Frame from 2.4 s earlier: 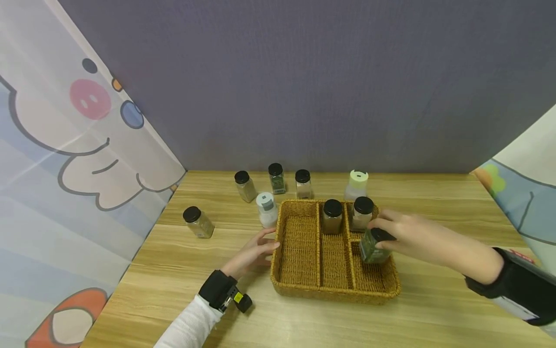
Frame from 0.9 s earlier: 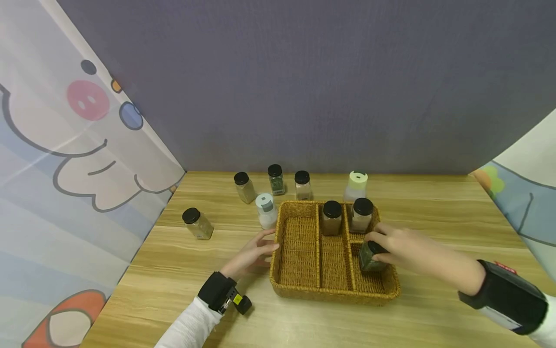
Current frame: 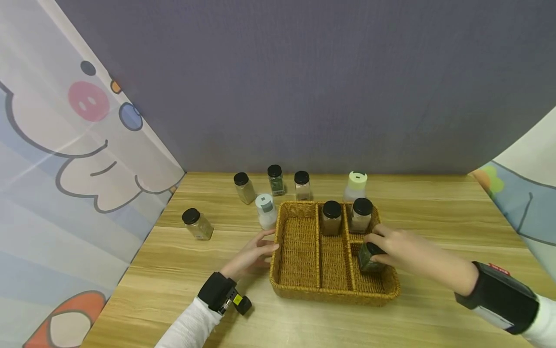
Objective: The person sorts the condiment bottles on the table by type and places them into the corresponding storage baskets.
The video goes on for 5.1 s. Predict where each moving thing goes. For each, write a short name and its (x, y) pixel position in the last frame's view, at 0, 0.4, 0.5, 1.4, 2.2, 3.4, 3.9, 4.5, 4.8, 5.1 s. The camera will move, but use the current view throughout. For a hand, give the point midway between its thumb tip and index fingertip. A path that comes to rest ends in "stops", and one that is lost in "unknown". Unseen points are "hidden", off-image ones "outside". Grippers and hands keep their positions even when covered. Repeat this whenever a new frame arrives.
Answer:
right hand: (371, 255) (370, 256) (370, 257) (370, 259) (368, 259) (368, 232) (369, 211) (370, 189) (368, 184) (365, 179)

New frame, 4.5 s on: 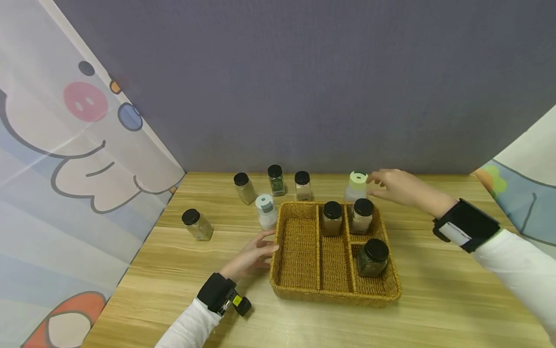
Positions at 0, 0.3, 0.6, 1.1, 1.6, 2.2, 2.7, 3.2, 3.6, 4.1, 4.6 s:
white shaker bottle with pale yellow-green cap: (356, 187) (356, 187) (356, 187) (356, 187) (355, 187) (356, 187) (355, 187) (356, 187) (356, 186) (353, 178) (349, 171)
right hand: (371, 189) (369, 184) (366, 180) (359, 178) (356, 180) (354, 183) (354, 183) (354, 186) (356, 181) (352, 172) (346, 165)

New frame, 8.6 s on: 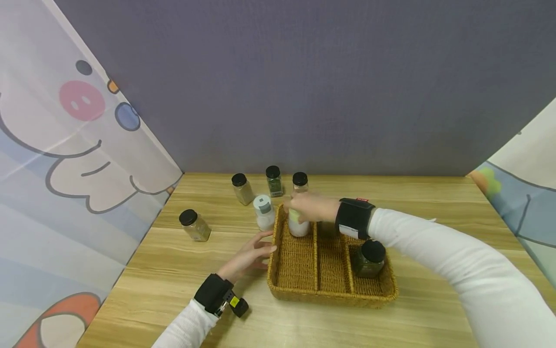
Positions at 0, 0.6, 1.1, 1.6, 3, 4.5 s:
right hand: (293, 222) (292, 224) (292, 222) (289, 219) (335, 197) (384, 217)

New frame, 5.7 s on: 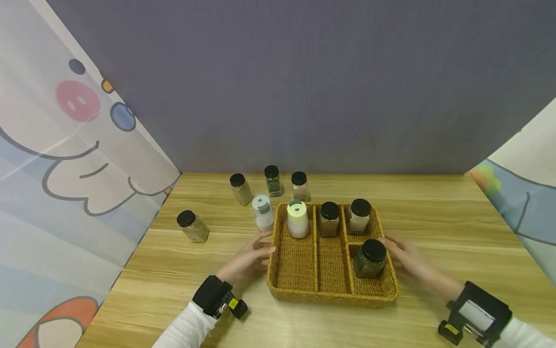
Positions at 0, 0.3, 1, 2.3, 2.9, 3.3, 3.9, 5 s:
left hand: (272, 244) (271, 245) (262, 243) (195, 216) (184, 217) (184, 219) (186, 216) (189, 214)

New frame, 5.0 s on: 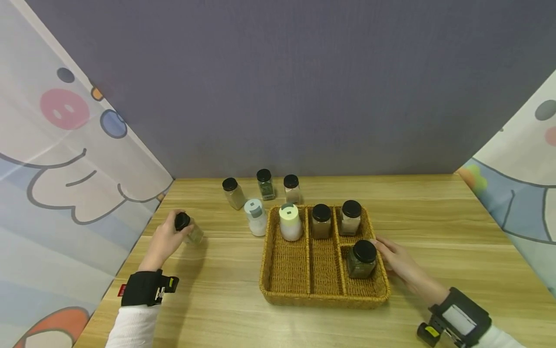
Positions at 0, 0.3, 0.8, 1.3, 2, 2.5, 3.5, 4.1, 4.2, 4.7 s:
jar of tan spice with black lid: (189, 227) (194, 223) (208, 220) (223, 216) (252, 217) (274, 222) (317, 231) (324, 234) stops
left hand: (181, 220) (188, 216) (205, 214) (223, 211) (255, 212) (280, 217) (327, 230) (335, 234) (335, 234) (334, 239)

